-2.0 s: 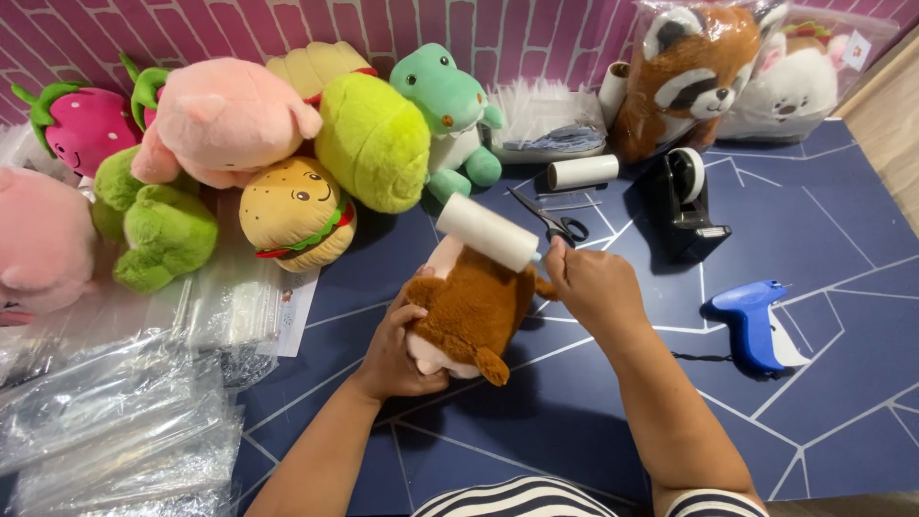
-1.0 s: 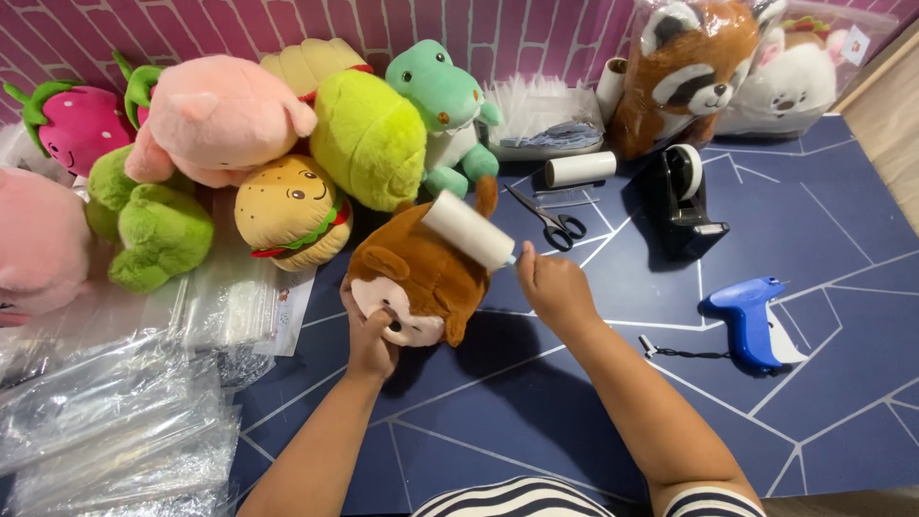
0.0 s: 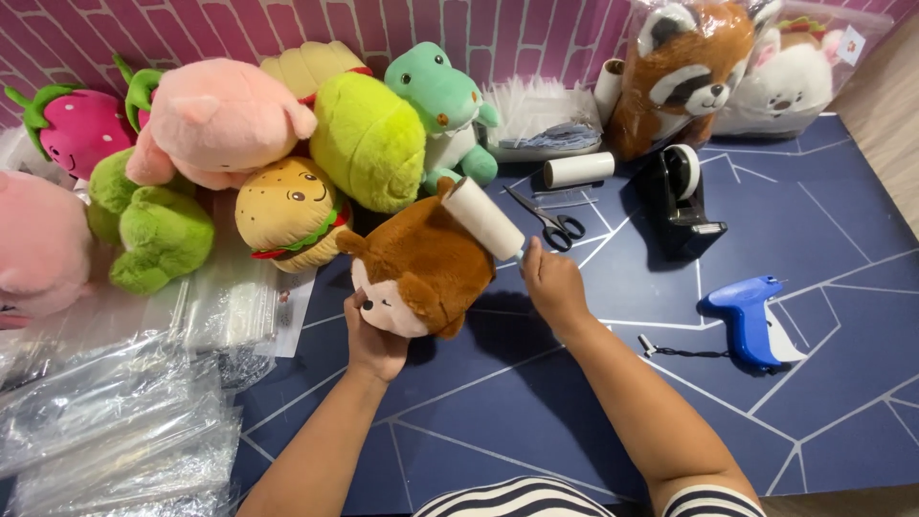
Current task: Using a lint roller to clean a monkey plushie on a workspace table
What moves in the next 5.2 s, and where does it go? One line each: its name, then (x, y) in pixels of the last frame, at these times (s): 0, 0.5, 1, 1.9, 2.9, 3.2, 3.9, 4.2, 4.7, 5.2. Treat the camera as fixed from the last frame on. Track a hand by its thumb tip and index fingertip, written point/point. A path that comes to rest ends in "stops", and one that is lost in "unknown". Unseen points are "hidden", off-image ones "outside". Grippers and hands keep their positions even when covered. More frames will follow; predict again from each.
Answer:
brown monkey plushie: (424, 270) (419, 262) (428, 248) (420, 275) (439, 275) (439, 274) (410, 272) (402, 279) (413, 278) (415, 276)
lint roller with light blue handle: (484, 220) (492, 218) (497, 209) (478, 224) (499, 216) (494, 220) (432, 288) (459, 243) (437, 287) (435, 317)
left hand: (359, 279)/(388, 260) (362, 286)/(398, 273) (395, 274)/(437, 301) (352, 272)/(390, 259) (382, 294)/(401, 297) (396, 295)/(397, 291) (353, 283)/(349, 264) (326, 279)/(346, 265) (337, 273)/(349, 262) (345, 272)/(350, 264)
right hand: (533, 241)/(533, 279) (537, 241)/(525, 280) (537, 237)/(522, 280) (524, 238)/(518, 281) (497, 264)/(504, 280) (494, 268)/(505, 285) (474, 302)/(486, 297) (491, 279)/(503, 284) (479, 315)/(494, 311) (477, 340)/(489, 333)

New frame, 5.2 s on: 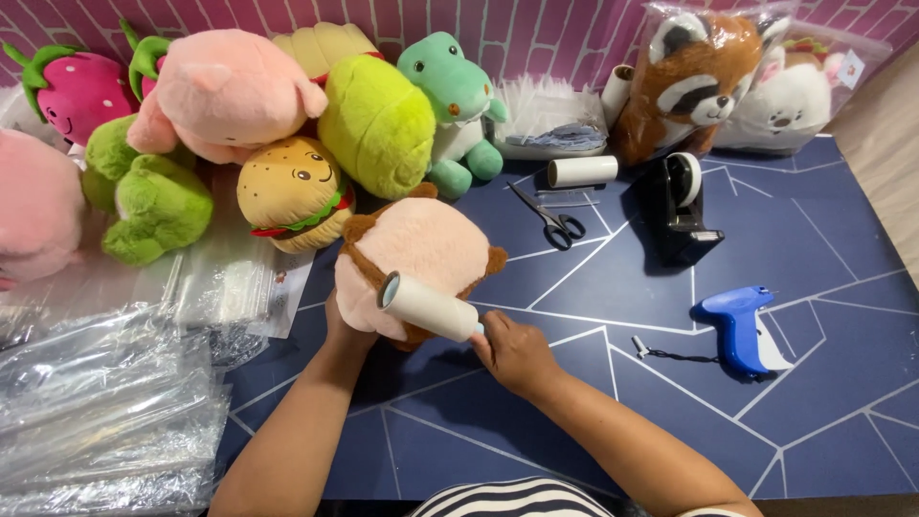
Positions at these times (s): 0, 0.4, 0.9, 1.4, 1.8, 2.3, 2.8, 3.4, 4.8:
brown monkey plushie: (416, 266) (420, 272) (449, 282) (474, 281) (488, 260) (478, 267) (452, 270) (457, 286) (447, 253)
lint roller with light blue handle: (432, 309) (447, 300) (527, 228) (516, 210) (573, 213) (534, 218) (530, 237) (577, 166) (422, 319)
left hand: (347, 256)/(351, 249) (351, 258)/(347, 251) (365, 259)/(384, 241) (397, 303)/(379, 255) (412, 280)/(415, 264) (460, 350)/(428, 265) (461, 326)/(379, 247) (444, 345)/(403, 259) (445, 326)/(397, 255)
right hand: (473, 334)/(485, 328) (484, 330)/(490, 326) (535, 270)/(520, 293) (524, 275)/(512, 286) (577, 264)/(537, 266) (541, 272)/(520, 297) (550, 281)/(520, 318) (654, 194)/(625, 248) (489, 299)/(523, 329)

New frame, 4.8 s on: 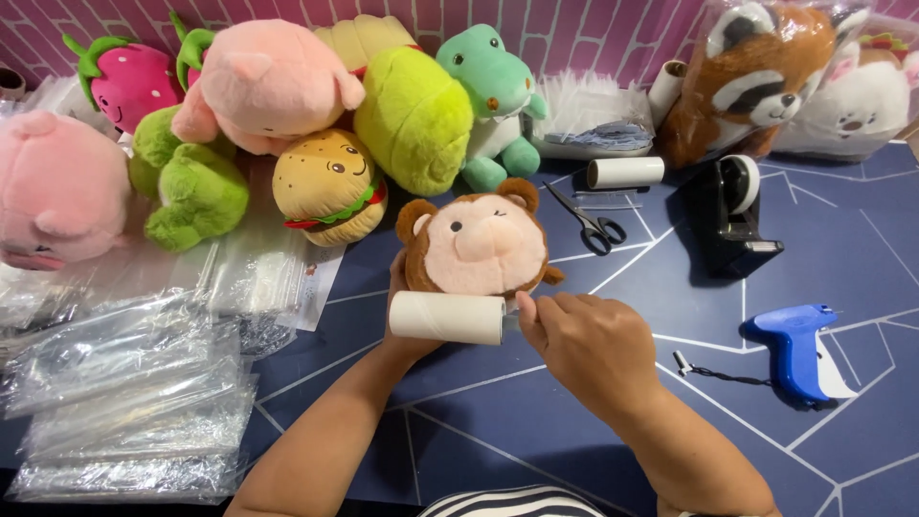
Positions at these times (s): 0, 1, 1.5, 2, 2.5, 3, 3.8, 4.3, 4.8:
brown monkey plushie: (477, 250) (483, 272) (487, 286) (492, 301) (495, 296) (482, 286) (486, 297) stops
lint roller with light blue handle: (449, 317) (517, 322) (532, 216) (514, 255) (484, 313) (539, 256) (530, 235) (513, 270) (514, 245)
left hand: (471, 326)/(426, 249) (471, 333)/(428, 243) (467, 342)/(426, 256) (475, 325)/(450, 252) (466, 326)/(455, 262) (469, 316)/(439, 239) (467, 333)/(434, 252) (465, 328)/(433, 255) (470, 322)/(442, 255)
right hand: (521, 299)/(557, 334) (576, 251)/(607, 287) (600, 219)/(613, 267) (593, 234)/(622, 288) (552, 259)/(575, 294) (614, 237)/(627, 286) (605, 230)/(616, 280) (591, 241)/(618, 294) (598, 233)/(624, 290)

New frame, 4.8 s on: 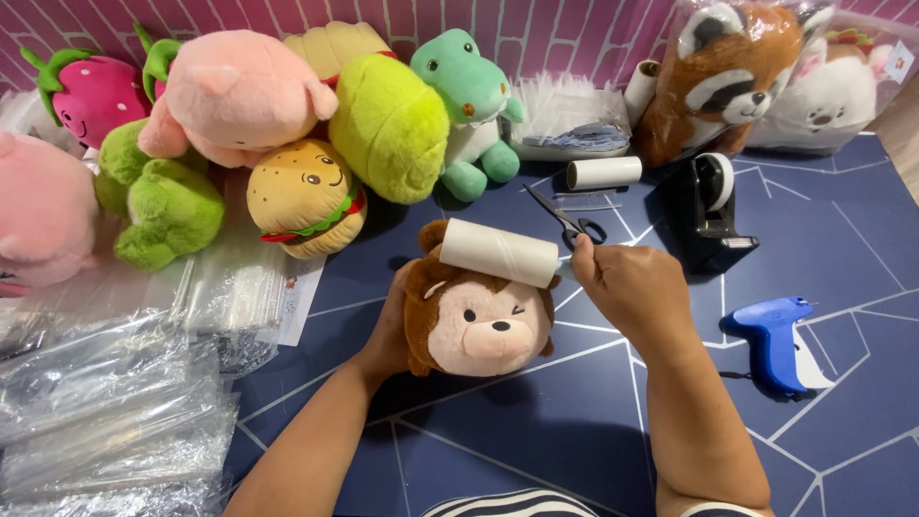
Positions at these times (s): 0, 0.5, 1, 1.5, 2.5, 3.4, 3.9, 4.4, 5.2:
brown monkey plushie: (477, 309) (471, 294) (445, 266) (446, 270) (458, 283) (447, 270) (476, 289) (471, 300) (491, 333)
lint roller with light blue handle: (500, 254) (507, 264) (504, 211) (510, 227) (510, 338) (452, 336) (473, 305) (479, 257) (502, 255)
left hand: (458, 332)/(427, 266) (457, 318)/(435, 252) (442, 300)/(429, 241) (428, 281)/(430, 233) (399, 252)/(433, 233) (387, 237)/(439, 223) (448, 309)/(428, 259) (424, 295)/(429, 255) (455, 344)/(448, 305)
right hand: (583, 240)/(610, 296) (587, 241)/(609, 294) (569, 226)/(570, 272) (576, 219)/(584, 264) (558, 258)/(592, 291) (521, 282)/(551, 316) (564, 277)/(592, 319) (585, 238)/(607, 286) (582, 239)/(601, 281)

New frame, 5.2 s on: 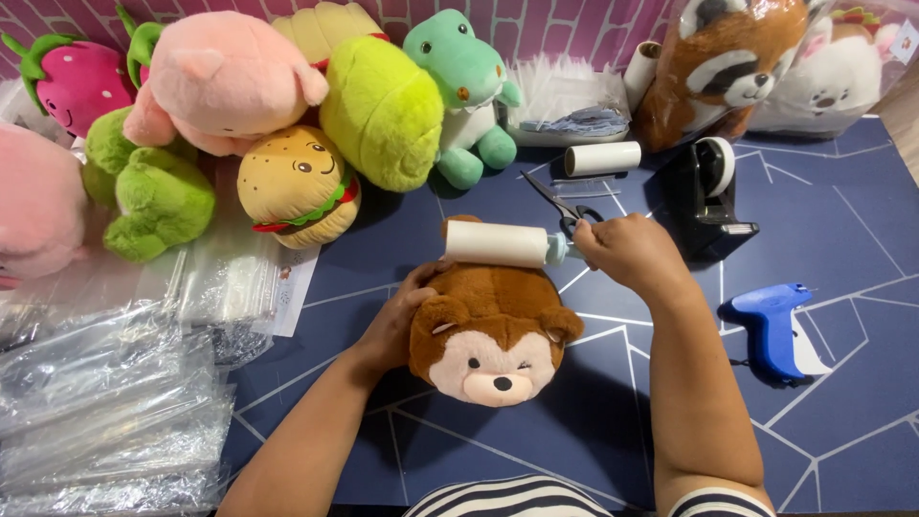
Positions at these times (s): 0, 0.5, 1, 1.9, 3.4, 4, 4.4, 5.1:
brown monkey plushie: (488, 325) (492, 337) (492, 338) (493, 330) (463, 287) (459, 270) (468, 278) (473, 282)
lint roller with light blue handle: (498, 246) (509, 300) (506, 316) (500, 245) (499, 215) (569, 181) (558, 254) (559, 257)
left hand: (452, 336)/(443, 296) (459, 344)/(448, 312) (459, 342)/(445, 313) (459, 340)/(446, 316) (438, 325)/(406, 263) (448, 326)/(398, 248) (445, 327)/(407, 259) (447, 326)/(413, 260)
right hand: (579, 228)/(599, 270) (582, 252)/(606, 295) (569, 260)/(598, 306) (541, 231)/(570, 258) (567, 211)/(572, 254) (585, 256)/(563, 280) (568, 300)/(552, 338) (575, 308)/(553, 331)

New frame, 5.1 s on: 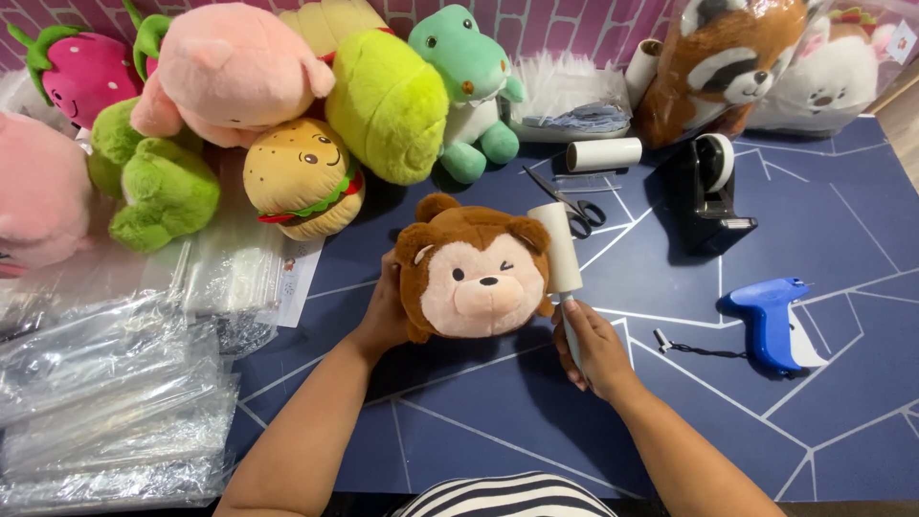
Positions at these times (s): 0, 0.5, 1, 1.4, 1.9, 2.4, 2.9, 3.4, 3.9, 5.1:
brown monkey plushie: (472, 271) (471, 273) (473, 278) (480, 283) stops
lint roller with light blue handle: (557, 248) (556, 249) (554, 249) (566, 250) (569, 249) (569, 248) (568, 247) (571, 251) stops
right hand: (572, 298)/(551, 321) (570, 295)/(556, 332) (569, 297)/(554, 327) (582, 300)/(561, 331) (587, 301)/(565, 329) (588, 299)/(566, 326) (585, 297)/(565, 328) (589, 304)/(570, 332) (588, 308)/(568, 330) (596, 307)/(577, 329)

